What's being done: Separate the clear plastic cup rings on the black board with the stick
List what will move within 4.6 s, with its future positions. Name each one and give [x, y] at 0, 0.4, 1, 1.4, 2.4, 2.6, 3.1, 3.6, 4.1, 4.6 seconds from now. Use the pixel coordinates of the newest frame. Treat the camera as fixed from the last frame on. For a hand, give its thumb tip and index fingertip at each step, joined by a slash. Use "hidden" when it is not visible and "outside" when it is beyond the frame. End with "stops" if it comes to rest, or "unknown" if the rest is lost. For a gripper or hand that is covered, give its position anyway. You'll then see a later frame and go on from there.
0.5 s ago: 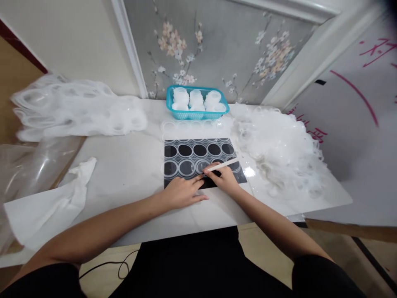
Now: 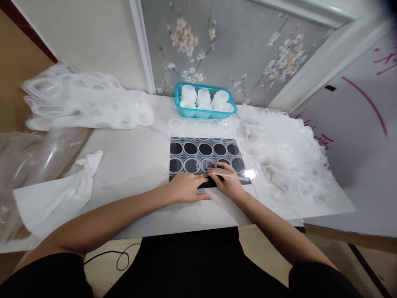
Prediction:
white stick with black tip: [222, 171] [261, 128] [212, 159] [211, 161] [195, 156] [193, 156] [194, 159] [195, 161] [194, 182] [314, 121]
left hand: [212, 199]/[209, 181] [212, 195]/[208, 179] [198, 200]/[191, 179] [196, 198]/[189, 180] [193, 201]/[182, 180] [192, 199]/[180, 180] [192, 199]/[180, 180] [192, 200]/[180, 182] [191, 196]/[179, 188] [185, 191]/[178, 184]
right hand: [211, 175]/[206, 175] [235, 126]/[228, 126] [193, 166]/[190, 167] [192, 169]/[189, 171] [176, 168]/[174, 169] [177, 169]/[174, 170] [177, 171]/[173, 171] [177, 172]/[173, 172] [178, 176]/[171, 177] [287, 100]/[287, 96]

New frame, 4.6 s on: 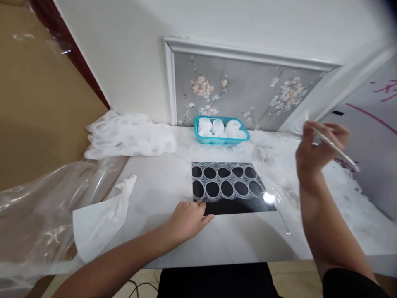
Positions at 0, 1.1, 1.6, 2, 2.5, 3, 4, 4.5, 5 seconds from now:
white stick with black tip: [333, 147] [210, 167] [211, 177] [245, 142] [227, 170] [237, 152] [241, 172] [268, 156] [249, 172]
left hand: [212, 215]/[203, 208] [208, 203]/[194, 198] [210, 203]/[200, 187] [207, 198]/[200, 187] [210, 200]/[206, 184] [212, 207]/[205, 185] [230, 197]/[220, 180] [231, 196]/[220, 181] [243, 195]/[234, 178]
right hand: [301, 130]/[301, 126] [199, 174]/[197, 177] [198, 180]/[195, 182] [226, 144]/[222, 146] [212, 174]/[209, 176] [227, 159]/[222, 158] [226, 176]/[222, 177] [254, 153]/[248, 153] [241, 174]/[237, 174]

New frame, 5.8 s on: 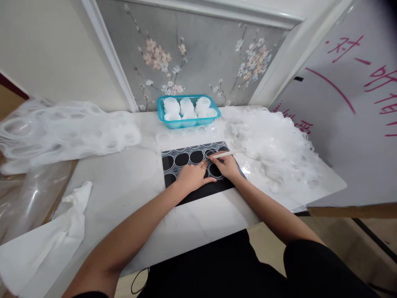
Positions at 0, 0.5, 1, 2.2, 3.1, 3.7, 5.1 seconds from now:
white stick with black tip: [220, 155] [249, 151] [283, 148] [301, 107] [252, 94] [245, 99] [282, 122]
clear plastic ring: hidden hidden hidden hidden [185, 134] [176, 129] [171, 99]
left hand: [216, 180]/[206, 162] [217, 180]/[206, 165] [229, 170]/[217, 159] [229, 174]/[218, 161] [167, 124]/[152, 170] [170, 114]/[178, 132] [157, 141]/[154, 164]

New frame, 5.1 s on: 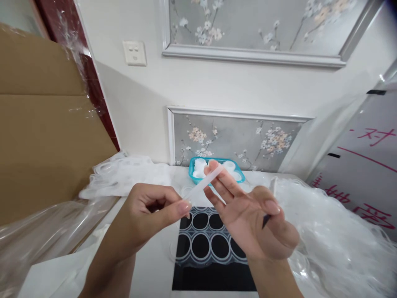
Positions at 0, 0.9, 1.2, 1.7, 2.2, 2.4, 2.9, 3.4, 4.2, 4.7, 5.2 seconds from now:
white stick with black tip: [268, 217] [261, 201] [289, 208] [295, 216] [256, 182] [238, 212] [206, 237] [207, 262] [230, 245] [229, 252] [259, 206]
clear plastic ring: [203, 184] [213, 190] [205, 192] [204, 196] [227, 210] hidden hidden hidden hidden hidden hidden
left hand: [189, 204]/[183, 221] [189, 202]/[191, 191] [187, 194]/[190, 167] [191, 193]/[194, 173] [213, 240]/[217, 209] [194, 265]/[198, 237] outside/[174, 282] outside/[178, 277] outside/[188, 286] outside/[198, 281] outside/[198, 279]
right hand: [279, 213]/[268, 219] [265, 204]/[261, 204] [237, 240]/[230, 234] [238, 248]/[231, 240] [254, 176]/[222, 170] [209, 212]/[203, 209] [186, 252]/[184, 254] [186, 263]/[180, 264] [207, 254]/[204, 255] [207, 258]/[202, 261] [233, 202]/[229, 202]

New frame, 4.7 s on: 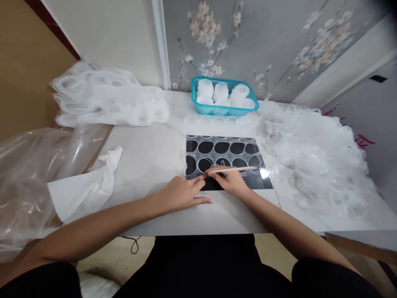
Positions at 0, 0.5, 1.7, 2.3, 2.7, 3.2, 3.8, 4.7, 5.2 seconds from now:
white stick with black tip: [231, 169] [273, 131] [237, 174] [265, 166] [266, 170] [265, 174] [257, 180] [290, 165] [280, 169]
left hand: [211, 203]/[202, 186] [215, 204]/[202, 185] [229, 194]/[215, 183] [243, 198]/[230, 184] [246, 195]/[233, 180] [247, 193]/[233, 180] [249, 197]/[235, 180] [258, 215]/[258, 199] [255, 179]/[251, 166]
right hand: [211, 173]/[205, 175] [244, 128]/[238, 129] [234, 158]/[227, 154] [244, 168]/[239, 169] [244, 171]/[239, 172] [244, 172]/[239, 172] [246, 169]/[239, 165] [267, 163]/[261, 163] [261, 167]/[254, 166]

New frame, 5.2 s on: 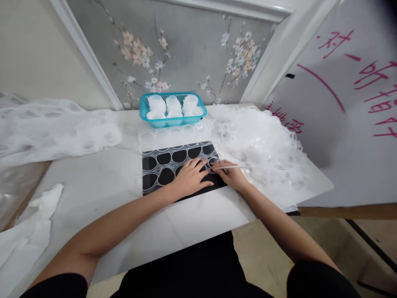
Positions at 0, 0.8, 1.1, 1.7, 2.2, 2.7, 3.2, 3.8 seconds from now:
white stick with black tip: [232, 167] [250, 110] [201, 113] [161, 115] [176, 152] [168, 160] [146, 180] [141, 170]
bunch of clear plastic rings: [213, 165] [218, 133] [199, 142] [138, 149] [152, 154] [141, 153] [147, 149] [136, 134]
left hand: [213, 182]/[210, 170] [201, 161]/[200, 152] [125, 128]/[133, 121] [114, 146]/[108, 142] [141, 143]/[140, 141] [133, 153]/[135, 152] [153, 158]/[154, 159] [132, 145]/[136, 147]
right hand: [216, 169]/[211, 169] [222, 113]/[217, 115] [200, 103]/[191, 104] [143, 113]/[130, 122] [159, 137]/[156, 142] [168, 99]/[136, 91] [164, 106]/[142, 88] [135, 136]/[131, 90]

